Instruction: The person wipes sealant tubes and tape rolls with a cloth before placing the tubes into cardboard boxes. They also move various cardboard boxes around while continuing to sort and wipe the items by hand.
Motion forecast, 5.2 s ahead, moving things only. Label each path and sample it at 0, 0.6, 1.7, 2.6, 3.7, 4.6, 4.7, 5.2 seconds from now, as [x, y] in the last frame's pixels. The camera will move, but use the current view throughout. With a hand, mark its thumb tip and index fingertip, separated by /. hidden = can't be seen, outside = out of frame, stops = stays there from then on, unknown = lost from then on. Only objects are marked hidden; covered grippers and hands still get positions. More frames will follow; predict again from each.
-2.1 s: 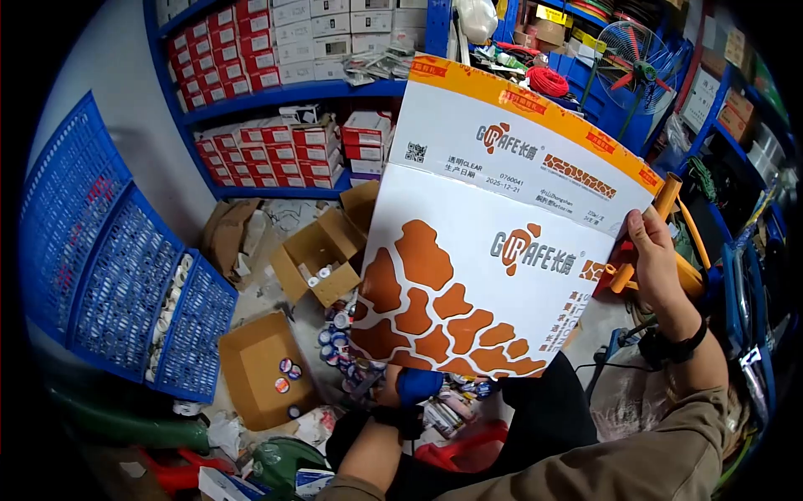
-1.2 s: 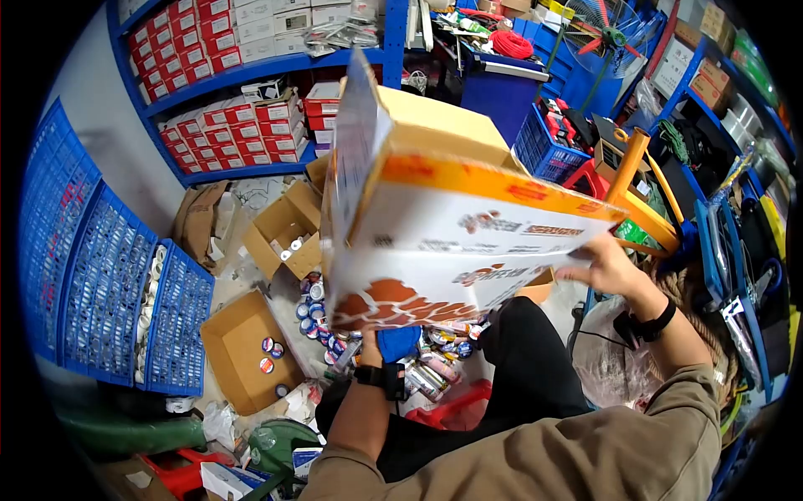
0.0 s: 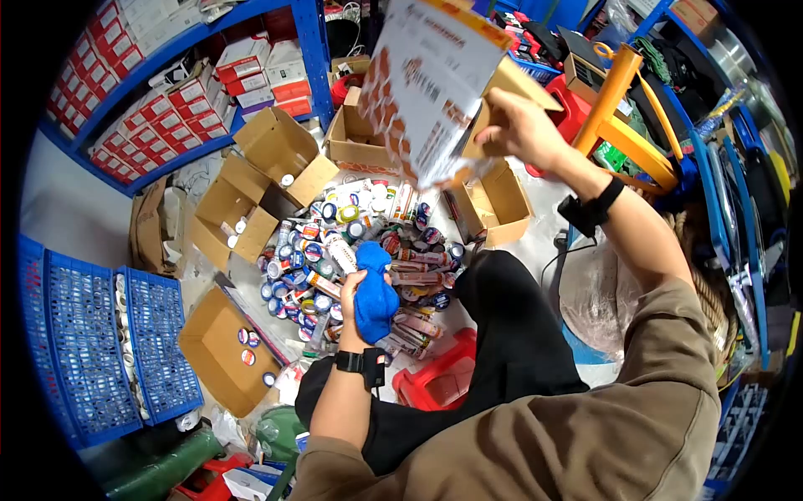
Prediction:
white giraffe-print cardboard box: [445, 94] [479, 89] [450, 126] stops
blue cloth: [374, 294] [392, 286] [405, 273] [390, 256] [392, 242] [555, 230] [553, 224] [513, 249]
white sealant tube with brown giraffe print: [343, 257] [363, 251] [379, 253] [455, 112] [437, 145] stops
white sealant tube with orange giraffe print: hidden [382, 238] [382, 238] [382, 238] hidden [381, 269] [382, 270] [432, 260]
left hand: [361, 268]/[377, 263] [380, 274]/[393, 274] [406, 268]/[387, 253] [398, 250]/[381, 248] [393, 240]/[368, 230] [405, 274]/[388, 276] [406, 278]/[391, 278] [428, 268]/[409, 253]
right hand: [479, 134]/[493, 110] [473, 114]/[468, 105] [400, 177]/[403, 173] [459, 105]/[468, 94] [400, 231]/[390, 227] [599, 208]/[580, 199] [594, 209]/[578, 201] [532, 281]/[516, 265]

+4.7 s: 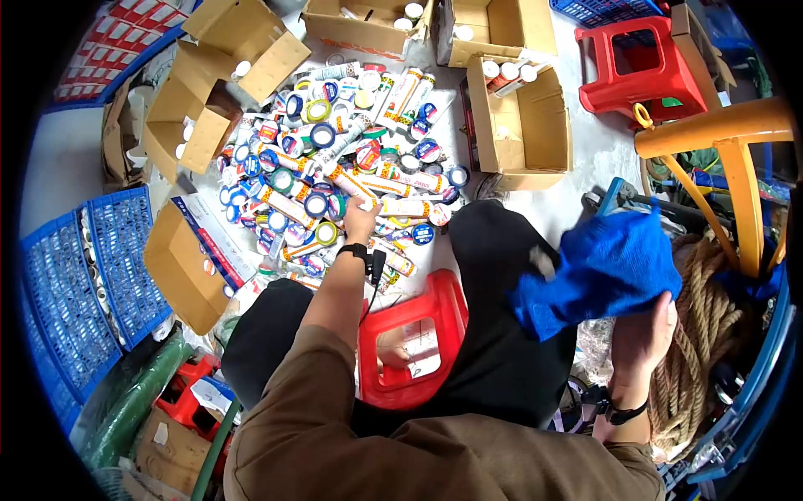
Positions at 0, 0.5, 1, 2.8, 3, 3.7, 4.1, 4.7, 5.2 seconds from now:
blue cloth: [600, 273] [486, 397] outside outside outside outside outside outside outside
white sealant tube with orange giraffe print: [354, 188] [378, 271] outside outside outside outside outside outside outside
left hand: [380, 205]/[363, 200] [361, 295]/[332, 268] outside unknown
right hand: [668, 298]/[656, 267] [496, 433]/[476, 432] outside outside outside outside outside outside outside

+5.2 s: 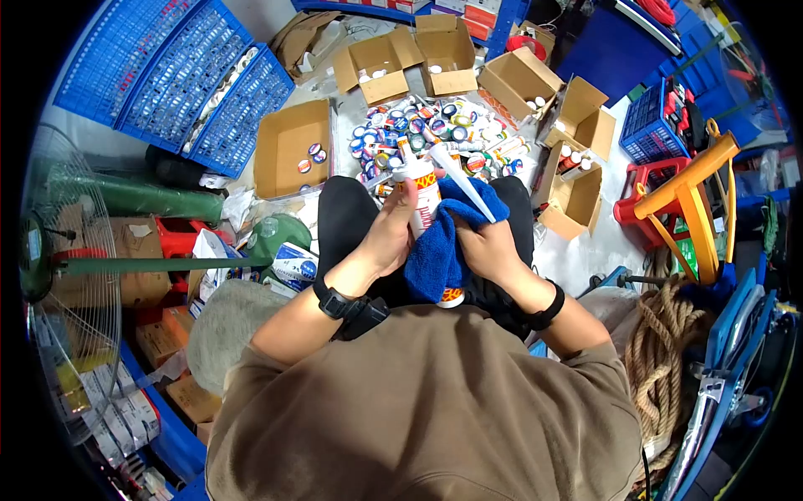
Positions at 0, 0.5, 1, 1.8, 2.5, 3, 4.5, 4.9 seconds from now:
blue cloth: [449, 240] [481, 151] [451, 107] [397, 84] [390, 77] [377, 95] [409, 85] [382, 87]
white sealant tube with orange giraffe print: [427, 207] [394, 204] [406, 136] [424, 68] [400, 66] [387, 85] [393, 78] [390, 75]
white sealant tube with orange giraffe print: [435, 70] [435, 70] [435, 70] [435, 70] [435, 70] [437, 71] [437, 16] [442, 58]
left hand: [401, 171]/[440, 168] [365, 127]/[426, 138] [394, 85]/[429, 98] [413, 85]/[416, 88] [414, 81]/[401, 83] [399, 86]/[396, 96] [390, 71]/[401, 81] [397, 75]/[398, 84]
right hand: [447, 211]/[439, 181] [456, 172]/[455, 146] [462, 77]/[471, 98] [438, 72]/[434, 59] [412, 57]/[404, 55] [437, 71]/[437, 64] outside [439, 48]/[447, 42]

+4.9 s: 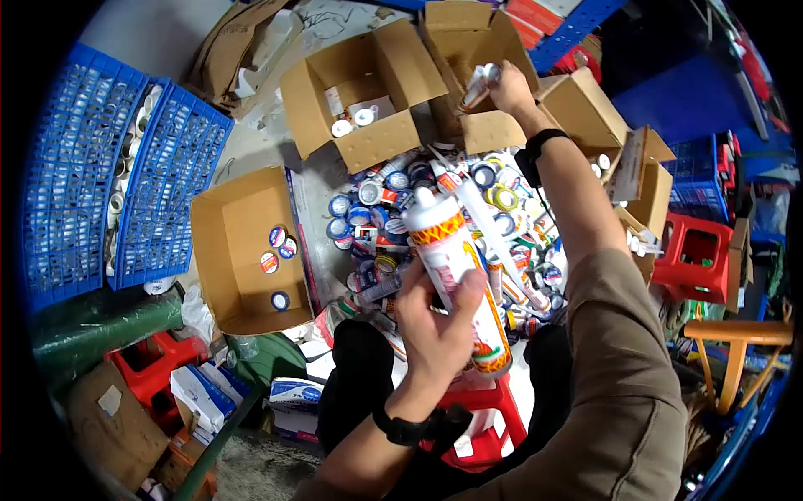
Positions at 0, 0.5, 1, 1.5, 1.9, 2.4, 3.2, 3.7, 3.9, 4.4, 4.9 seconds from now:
blue cloth: [420, 269] [422, 253] [424, 240] [459, 244] [464, 256] [427, 264] [444, 268] [492, 354] [586, 497] hidden hidden
white sealant tube with orange giraffe print: [458, 282] [445, 260] [466, 264] [531, 195] [492, 82] [481, 108] [493, 107] stops
white sealant tube with orange giraffe print: [478, 88] [467, 112] [468, 106] stops
white tape roll with blue and red label: [470, 214] [470, 214] [470, 214] [470, 214] [470, 214] [470, 214] [470, 218] [639, 201] [730, 346] hidden hidden
left hand: [474, 273]/[462, 265] [471, 261]/[460, 257] [493, 262]/[475, 261] [496, 254]/[478, 245] [489, 269]/[490, 265] [456, 278]/[461, 274] [481, 288]/[469, 265] [484, 335]/[498, 311] [602, 491]/[605, 479] unknown
right hand: [483, 77]/[496, 64] [466, 111]/[468, 104] [462, 86]/[463, 87] [557, 187]/[540, 141] [511, 76]/[501, 55] [488, 108]/[478, 95] [478, 222]/[469, 198] [635, 214]/[642, 172] [710, 350]/[747, 306] unknown

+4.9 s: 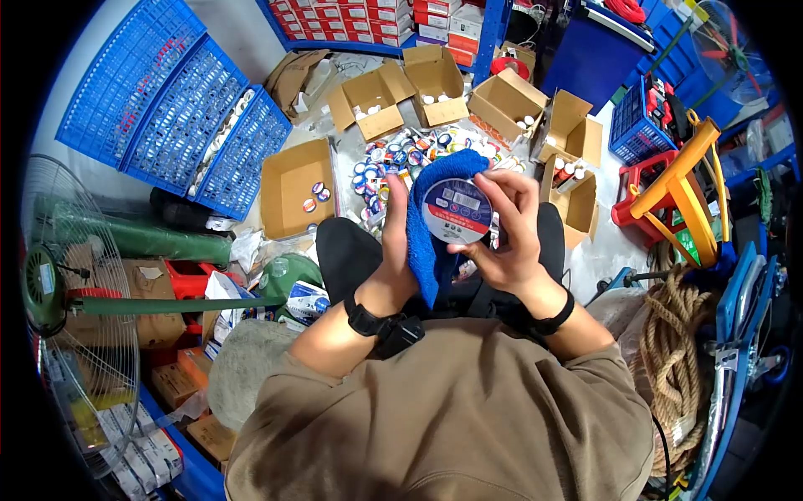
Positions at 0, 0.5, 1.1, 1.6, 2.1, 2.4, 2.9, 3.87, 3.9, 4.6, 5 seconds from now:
blue cloth: [433, 225] [434, 261] [455, 207] [449, 205] [428, 229] [477, 189] [453, 173] [408, 144] [408, 144] [412, 150] [411, 140]
white tape roll with blue and red label: [457, 210] [429, 206] [431, 207] [417, 220] [384, 191] [319, 199] [311, 156] stops
white sealant tube with brown giraffe print: hidden hidden hidden hidden hidden hidden hidden [447, 237] [446, 234] [463, 202] [446, 144]
left hand: [405, 171]/[473, 165] [427, 215]/[408, 173] [405, 201]/[431, 167] [391, 192]/[448, 154] [357, 163]/[383, 172] [304, 184]/[320, 184] [402, 156]/[412, 161] [410, 139]/[401, 134] stops
right hand: [445, 249]/[467, 177] [425, 245]/[431, 174] [463, 238]/[446, 179] [441, 232]/[437, 187] [446, 203]/[433, 192] [469, 172]/[463, 162] [459, 149]/[450, 154] [444, 231]/[447, 225] [441, 231]/[442, 227] [464, 195]/[472, 208] [469, 162]/[467, 156]

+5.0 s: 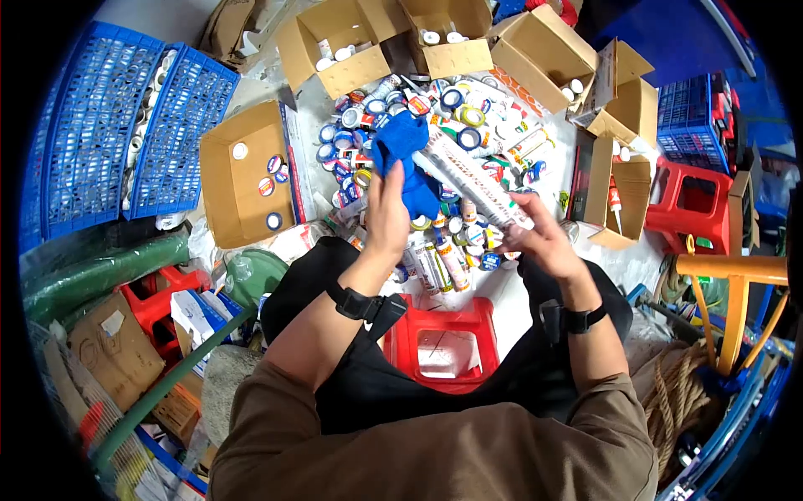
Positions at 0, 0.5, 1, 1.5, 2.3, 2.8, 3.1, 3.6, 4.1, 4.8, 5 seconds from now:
blue cloth: [404, 160] [429, 150] [438, 150] [450, 172] [405, 155] [504, 210] [512, 227] [473, 229] [471, 234] [475, 269] [473, 274]
white sealant tube with brown giraffe print: [474, 182] [460, 209] [465, 204] [458, 198] [446, 199] [513, 183] [521, 204] [550, 195] [527, 186] [547, 183] [546, 184]
left hand: [392, 160]/[396, 144] [389, 144]/[445, 135] [429, 154]/[437, 141] [441, 157]/[442, 141] [383, 144]/[430, 129] [493, 228]/[482, 173] [488, 254]/[493, 199] [445, 237]/[474, 209] [490, 215]/[481, 182] [486, 201]/[499, 241] [485, 209]/[499, 250]
right hand: [512, 224]/[506, 198] [469, 265]/[478, 218] [469, 249]/[478, 212] [472, 270]/[476, 267] [476, 257]/[467, 230] [552, 180]/[543, 152] [548, 178]/[540, 164] [603, 150]/[592, 154] [586, 147]/[566, 153] [589, 164]/[579, 132] [590, 161]/[579, 133]

